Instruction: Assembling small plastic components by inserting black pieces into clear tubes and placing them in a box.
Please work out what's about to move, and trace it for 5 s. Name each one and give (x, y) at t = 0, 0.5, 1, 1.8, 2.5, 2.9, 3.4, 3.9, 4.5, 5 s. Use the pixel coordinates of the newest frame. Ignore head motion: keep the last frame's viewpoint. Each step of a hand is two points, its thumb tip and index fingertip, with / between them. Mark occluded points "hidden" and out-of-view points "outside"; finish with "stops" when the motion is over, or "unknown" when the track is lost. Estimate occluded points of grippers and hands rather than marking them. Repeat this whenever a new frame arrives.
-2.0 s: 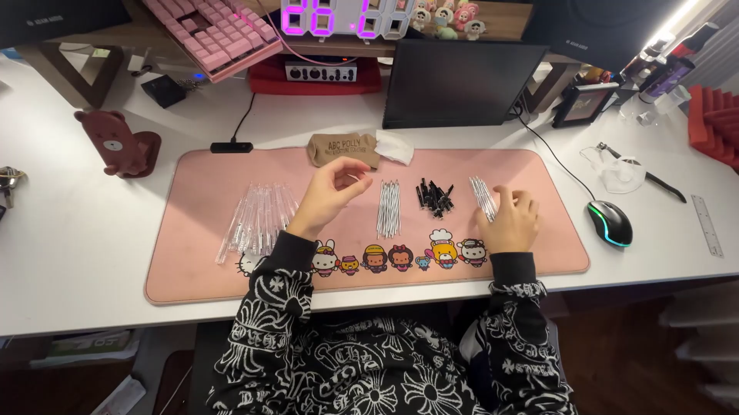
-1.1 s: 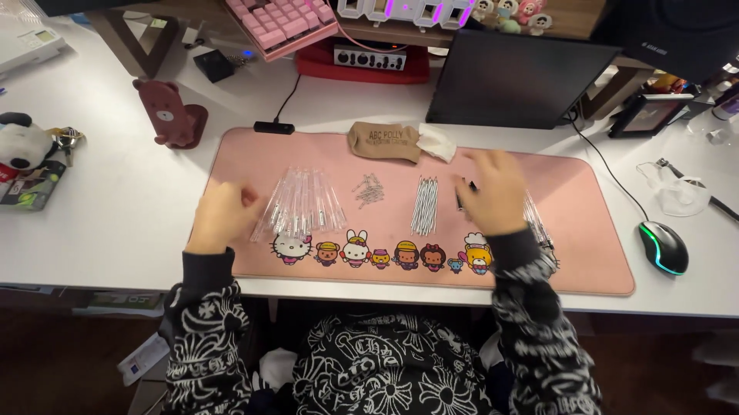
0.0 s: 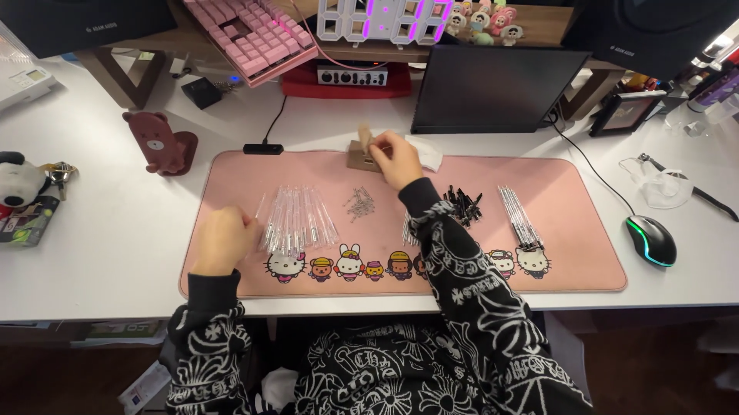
tan printed cloth: (365, 151) (378, 147) (384, 147) (391, 140) (394, 141) (391, 142) (390, 140) (393, 138) (395, 144) (400, 146)
clear plastic pen tube: (259, 209) (257, 205) (306, 147) (388, 151) (401, 147) (401, 145) (401, 141) (401, 146) (404, 159) (400, 158)
left hand: (250, 226)/(245, 230) (247, 224)/(238, 227) (313, 148)/(316, 140) (392, 159)/(386, 150) (392, 159)/(392, 162) (389, 164)/(382, 159) (393, 160)/(386, 164) (396, 168)/(385, 167) (401, 176)/(390, 175) (388, 174)/(380, 174)
right hand: (369, 148)/(371, 145) (392, 143)/(391, 141) (404, 141)/(403, 138) (391, 143)/(396, 135) (401, 138)/(398, 144) (391, 144)/(391, 149) (395, 142)/(390, 143) (397, 140)/(392, 145) (416, 135)/(407, 137) (419, 131)/(415, 137)

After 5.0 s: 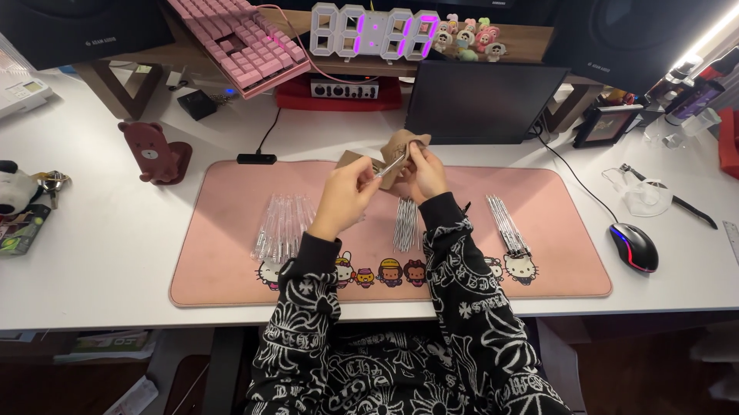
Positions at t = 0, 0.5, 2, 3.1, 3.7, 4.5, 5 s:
clear plastic pen tube: (391, 166) (393, 161) (395, 154) (385, 152) (346, 144) (395, 165) (390, 151)
left hand: (380, 182)/(372, 181) (380, 172)/(374, 177) (387, 172)/(379, 175) (366, 156)/(364, 157) (363, 152)/(364, 155) (390, 177)/(388, 181) (387, 171)/(385, 176)
right hand: (410, 141)/(406, 148) (416, 139)/(411, 143) (397, 144)/(391, 151) (410, 137)/(408, 146) (398, 144)/(397, 151) (404, 139)/(401, 150) (389, 148)/(388, 158)

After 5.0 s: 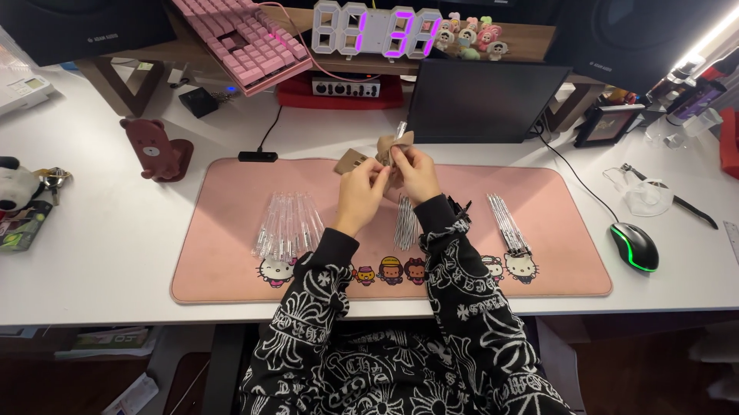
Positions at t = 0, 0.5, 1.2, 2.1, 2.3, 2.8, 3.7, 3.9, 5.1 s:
clear plastic pen tube: (393, 150) (395, 155) (401, 164) (402, 160) (396, 157) stops
left hand: (389, 170)/(387, 175) (394, 172)/(391, 176) (393, 187)/(391, 189) (394, 185)/(391, 185) (392, 181)/(388, 182) (392, 187)/(384, 186) (396, 183)/(388, 184) stops
right hand: (391, 147)/(390, 157) (395, 142)/(392, 152) (414, 135)/(411, 140) (412, 137)/(411, 139) (400, 138)/(398, 146) (414, 135)/(407, 143) (402, 137)/(398, 147) stops

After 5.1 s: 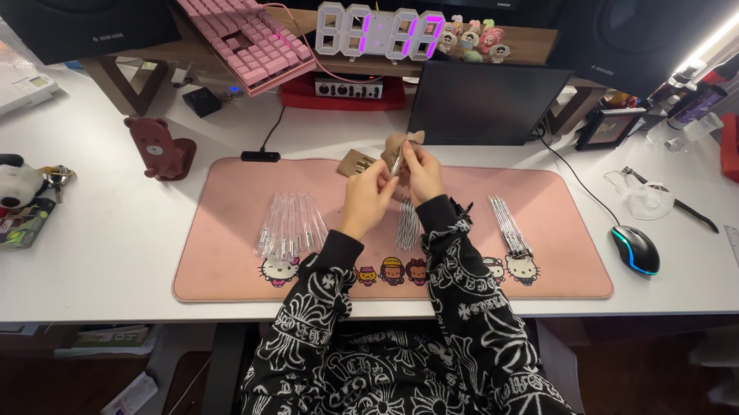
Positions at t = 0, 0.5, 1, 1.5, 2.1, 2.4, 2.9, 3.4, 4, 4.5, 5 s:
clear plastic pen tube: (397, 164) (402, 165) (398, 161) (379, 149) (393, 153) (394, 155) (400, 154) (401, 154) (403, 145) (406, 157) (402, 153)
left hand: (396, 182)/(388, 182) (393, 186)/(389, 187) (392, 173)/(387, 178) (387, 155)/(384, 143) (393, 159)/(390, 158) (395, 163)/(387, 164) (388, 168)/(391, 171) (398, 172)/(392, 171) (390, 170)/(386, 170) (400, 177)/(392, 179) (396, 174)/(390, 177)
right hand: (402, 139)/(397, 150) (415, 136)/(408, 150) (415, 139)/(412, 147) (407, 139)/(404, 148) (396, 145)/(395, 152) (393, 149)/(392, 155) (402, 143)/(399, 152) (403, 142)/(400, 153) (392, 146)/(392, 162) (411, 139)/(405, 147) (402, 141)/(399, 151)

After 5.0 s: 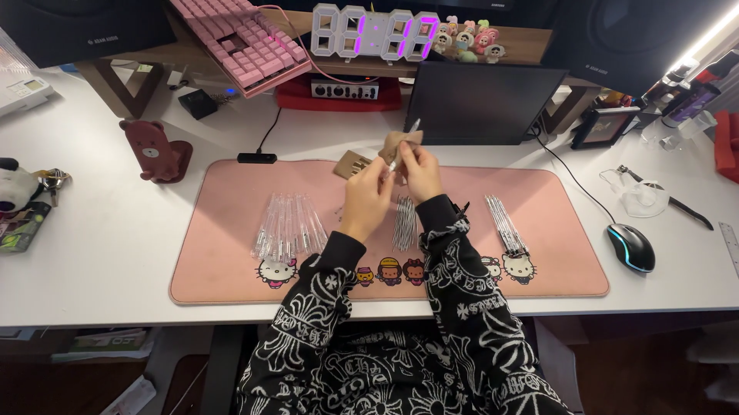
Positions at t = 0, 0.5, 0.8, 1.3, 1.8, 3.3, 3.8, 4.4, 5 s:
tan printed cloth: (389, 151) (387, 151) (394, 153) (398, 154) (398, 153) (399, 157) (360, 162) (365, 165) (365, 165)
clear plastic pen tube: (400, 153) (398, 146) (402, 161) (401, 164) (402, 166) (363, 127) (338, 109) (358, 131) (358, 131)
left hand: (394, 174)/(387, 177) (392, 171)/(385, 176) (398, 176)/(391, 180) (392, 180)/(386, 182) (393, 177)/(386, 184) (344, 151)/(347, 155) (325, 140)/(328, 144) (331, 141)/(329, 141) (331, 142)/(329, 141)
right hand: (400, 141)/(396, 151) (391, 147)/(387, 158) (409, 139)/(402, 146) (416, 141)/(409, 142) (418, 136)/(412, 143) (417, 120)/(421, 135) (359, 170)/(358, 161) (358, 194)/(361, 196) (355, 195)/(360, 191)

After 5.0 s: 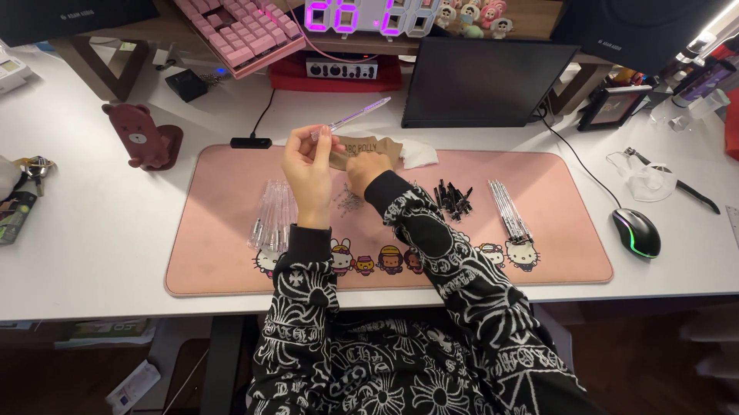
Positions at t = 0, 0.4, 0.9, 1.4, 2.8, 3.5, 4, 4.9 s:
clear plastic pen tube: (354, 115) (349, 123) (375, 164) (371, 187) stops
left hand: (326, 127)/(324, 126) (315, 125)/(320, 122) (370, 133)/(380, 129) (380, 158)/(383, 152) (385, 167)/(392, 164) stops
right hand: (353, 181)/(358, 177) (365, 168)/(369, 163) (398, 151)/(391, 141) (402, 146)/(401, 135) (405, 146)/(405, 140) (396, 153)/(396, 146) (394, 154)/(392, 149) (391, 156)/(387, 152)

